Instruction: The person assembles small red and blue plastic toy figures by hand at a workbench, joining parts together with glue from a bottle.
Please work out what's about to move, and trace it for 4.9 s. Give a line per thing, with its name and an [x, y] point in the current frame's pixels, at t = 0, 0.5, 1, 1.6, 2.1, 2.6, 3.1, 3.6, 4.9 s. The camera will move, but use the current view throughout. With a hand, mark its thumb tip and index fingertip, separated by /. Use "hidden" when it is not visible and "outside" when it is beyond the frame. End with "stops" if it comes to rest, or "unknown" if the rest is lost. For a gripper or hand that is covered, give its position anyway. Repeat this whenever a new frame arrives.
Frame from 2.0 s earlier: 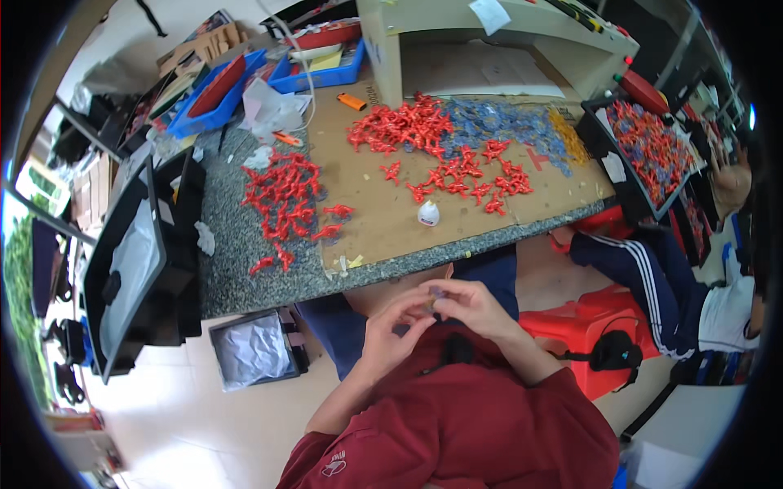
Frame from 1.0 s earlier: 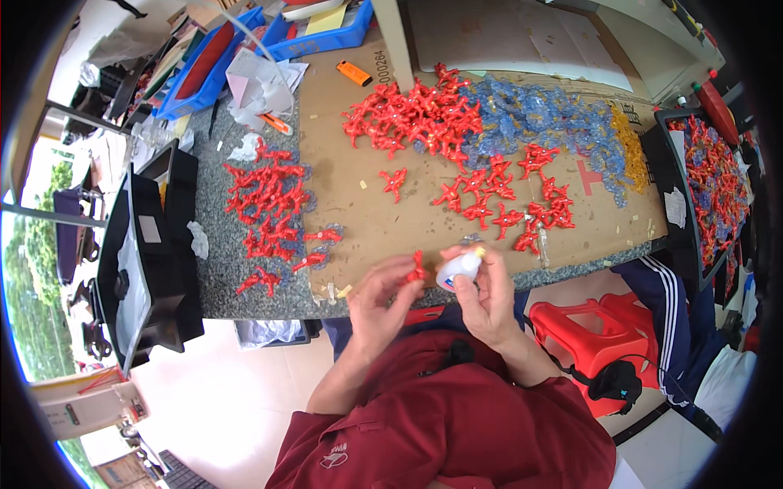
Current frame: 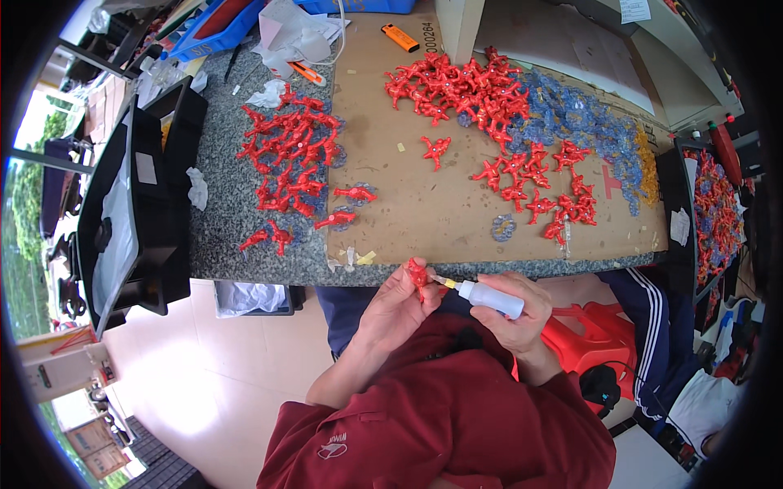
white glue bottle: [492, 298] [485, 295] [488, 298] [491, 303] [494, 300] [443, 211] stops
red toy figure: [417, 276] [415, 274] [415, 276] [418, 275] [419, 275] [415, 282] [438, 278] [441, 280] [443, 294]
translucent blue toy base: [503, 227] [503, 227] [503, 227] [503, 227] [503, 227] [503, 227] [499, 234] [475, 288] [460, 305]
left hand: [403, 274]/[421, 261] [404, 275]/[423, 261] [403, 273]/[424, 261] [406, 273]/[423, 258] [407, 275]/[423, 258] [404, 289]/[411, 266] [425, 286]/[435, 267] [431, 287]/[439, 268] [438, 300]/[438, 287]
right hand: [469, 310]/[483, 277] [464, 306]/[477, 272] [466, 308]/[480, 274] [469, 312]/[482, 280] [474, 311]/[483, 280] [439, 223]/[446, 197] [508, 239]/[512, 223] [476, 299]/[473, 271] [471, 302]/[461, 286]

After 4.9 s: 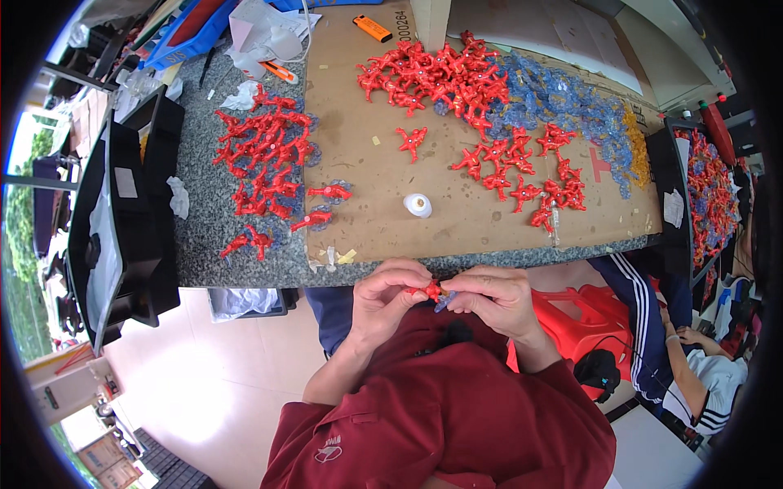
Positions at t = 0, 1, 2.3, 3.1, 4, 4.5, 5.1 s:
white glue bottle: [418, 205] [418, 205] [418, 205] [492, 232] [468, 249] [468, 282] [470, 283]
red toy figure: [427, 291] [425, 305] [333, 150] stops
translucent blue toy base: [445, 301] [438, 319] [342, 155] stops
red toy figure: [411, 142] [411, 142] [411, 142] [406, 189] [421, 281] [397, 261] [399, 262]
left hand: [423, 296]/[422, 284] [425, 314]/[422, 308] [334, 155]/[334, 142] [414, 203]/[422, 187] [413, 278]/[426, 264] [381, 260]/[402, 246] [381, 257]/[405, 244]
right hand: [457, 297]/[445, 282] [442, 324]/[449, 304] [434, 245]/[446, 209] [483, 247]/[489, 218] [450, 268]/[459, 235] [449, 295]/[460, 260] [452, 293]/[461, 260]

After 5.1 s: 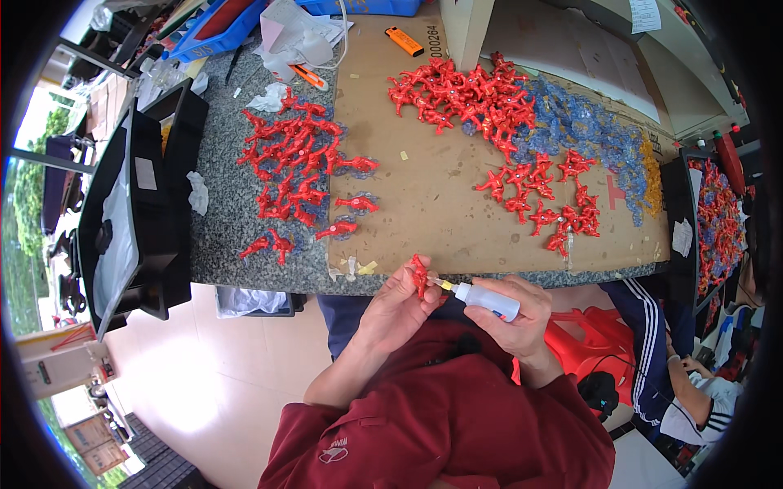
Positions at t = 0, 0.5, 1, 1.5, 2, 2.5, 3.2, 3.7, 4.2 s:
white glue bottle: [488, 302] [490, 305] [500, 256] [460, 224] stops
red toy figure: [420, 276] [422, 276] [424, 280] [429, 282] [449, 287] [458, 290] [449, 306] stops
translucent blue toy base: hidden hidden hidden hidden [545, 141] [493, 256] [480, 306] [473, 314] [472, 318]
left hand: [402, 270]/[426, 260] [404, 268]/[430, 259] [415, 280]/[431, 264] [413, 280]/[430, 270] [435, 283]/[451, 275] [444, 288]/[459, 276] [440, 307]/[447, 296] [444, 309]/[444, 301] [443, 311]/[443, 307]
right hand: [468, 310]/[480, 279] [469, 315]/[480, 285] [479, 265]/[489, 240] [521, 227]/[526, 210] [552, 153]/[550, 140] [501, 265]/[497, 251] [480, 309]/[477, 295] [472, 318]/[475, 302] [471, 321]/[474, 304]

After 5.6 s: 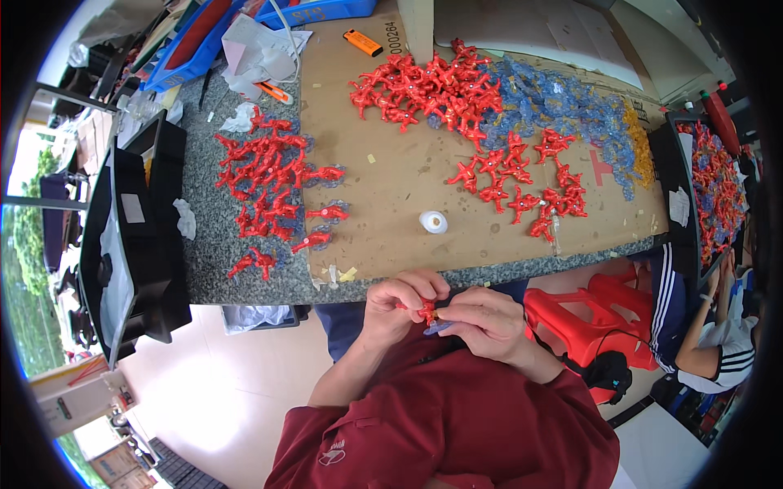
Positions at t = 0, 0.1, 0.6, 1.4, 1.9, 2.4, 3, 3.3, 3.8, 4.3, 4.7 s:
white glue bottle: [433, 221] [433, 221] [433, 221] [433, 221] [433, 221] [433, 221] [503, 240] [508, 249] [490, 273] [492, 297] [491, 297]
red toy figure: [425, 312] [424, 311] [421, 316] [419, 314] [420, 312] [360, 246] [354, 243] stops
translucent blue toy base: [438, 326] [436, 327] [429, 337] [426, 329] [431, 332] [364, 239] stops
red toy figure: [465, 175] [465, 175] [465, 175] [465, 175] [465, 175] [465, 175] [485, 163] [456, 247] [430, 279] [418, 281] [419, 281]
left hand: [421, 316]/[417, 314] [419, 317]/[416, 314] [410, 324]/[407, 316] [417, 316]/[410, 314] [422, 319]/[416, 320] [365, 255]/[359, 240] [451, 196]/[470, 168] [455, 250]/[458, 230] [430, 286]/[430, 262] [405, 280]/[420, 265] [405, 281]/[422, 264]
right hand: [440, 329]/[444, 310] [437, 330]/[442, 312] [430, 335]/[434, 322] [432, 331]/[435, 313] [436, 332]/[437, 317] [446, 269]/[452, 238] [490, 248]/[503, 224] [487, 257]/[500, 229] [476, 279]/[487, 251] [471, 307]/[484, 275] [470, 305]/[482, 274]

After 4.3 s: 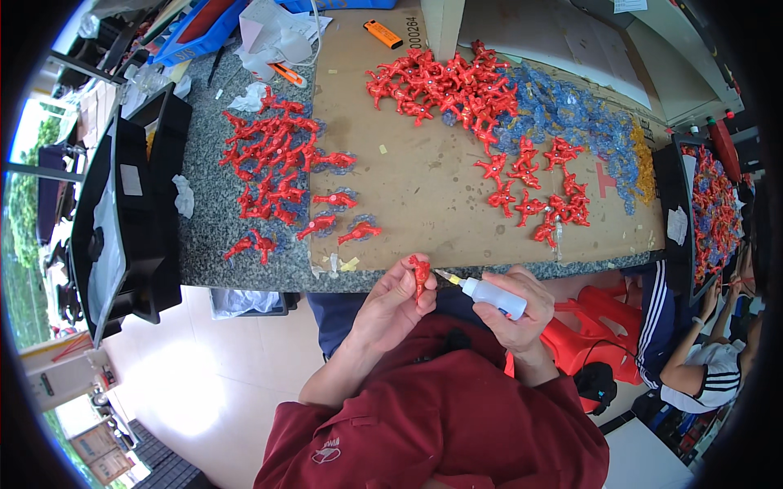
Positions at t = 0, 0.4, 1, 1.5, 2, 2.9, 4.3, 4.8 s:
white glue bottle: [494, 296] [494, 296] [500, 298] [512, 269] [449, 213] stops
red toy figure: [420, 275] [421, 276] [423, 276] [424, 279] [419, 279] [429, 288] [438, 306] [438, 310]
translucent blue toy base: hidden hidden hidden hidden hidden [470, 238] [458, 315] [453, 319]
left hand: [407, 273]/[422, 259] [407, 275]/[425, 259] [408, 274]/[429, 260] [411, 277]/[429, 261] [404, 278]/[420, 262] [416, 284]/[433, 272] [432, 307]/[437, 297] [435, 309]/[440, 303]
right hand: [471, 305]/[488, 273] [471, 303]/[486, 273] [477, 304]/[490, 274] [485, 277]/[499, 249] [466, 221]/[475, 193] [484, 254]/[489, 243] [459, 321]/[457, 306] [455, 323]/[462, 309]

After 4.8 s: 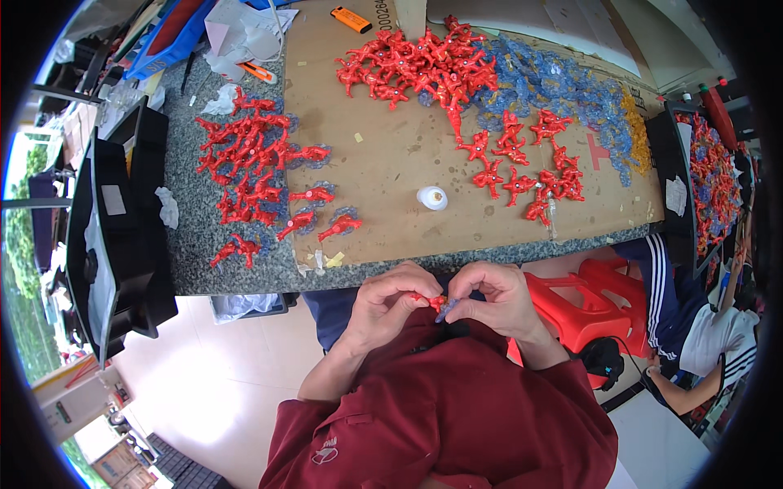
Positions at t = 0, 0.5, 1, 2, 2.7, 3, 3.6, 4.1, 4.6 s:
white glue bottle: [432, 197] [432, 197] [432, 197] [432, 197] [489, 209] [533, 226] [506, 288] [488, 289] [489, 288]
red toy figure: [431, 301] [420, 308] [423, 314] [382, 306] [316, 245] stops
translucent blue toy base: [447, 309] [438, 317] [433, 328] [402, 311] [323, 230] stops
red toy figure: [488, 178] [488, 178] [488, 178] [488, 178] [488, 178] [484, 191] [412, 257] stops
left hand: [427, 300]/[432, 293] [420, 315]/[418, 304] [414, 323]/[409, 316] [390, 319]/[389, 303] [436, 228]/[436, 206] [480, 200]/[480, 173] [401, 262]/[412, 244] [399, 264]/[414, 234] [400, 263]/[415, 234]
right hand: [450, 313]/[455, 298] [436, 324]/[440, 304] [432, 332]/[435, 312] [424, 307]/[425, 285] [473, 219]/[490, 196] [516, 231]/[533, 207] [478, 297]/[494, 262] [465, 295]/[479, 261] [466, 294]/[481, 262]

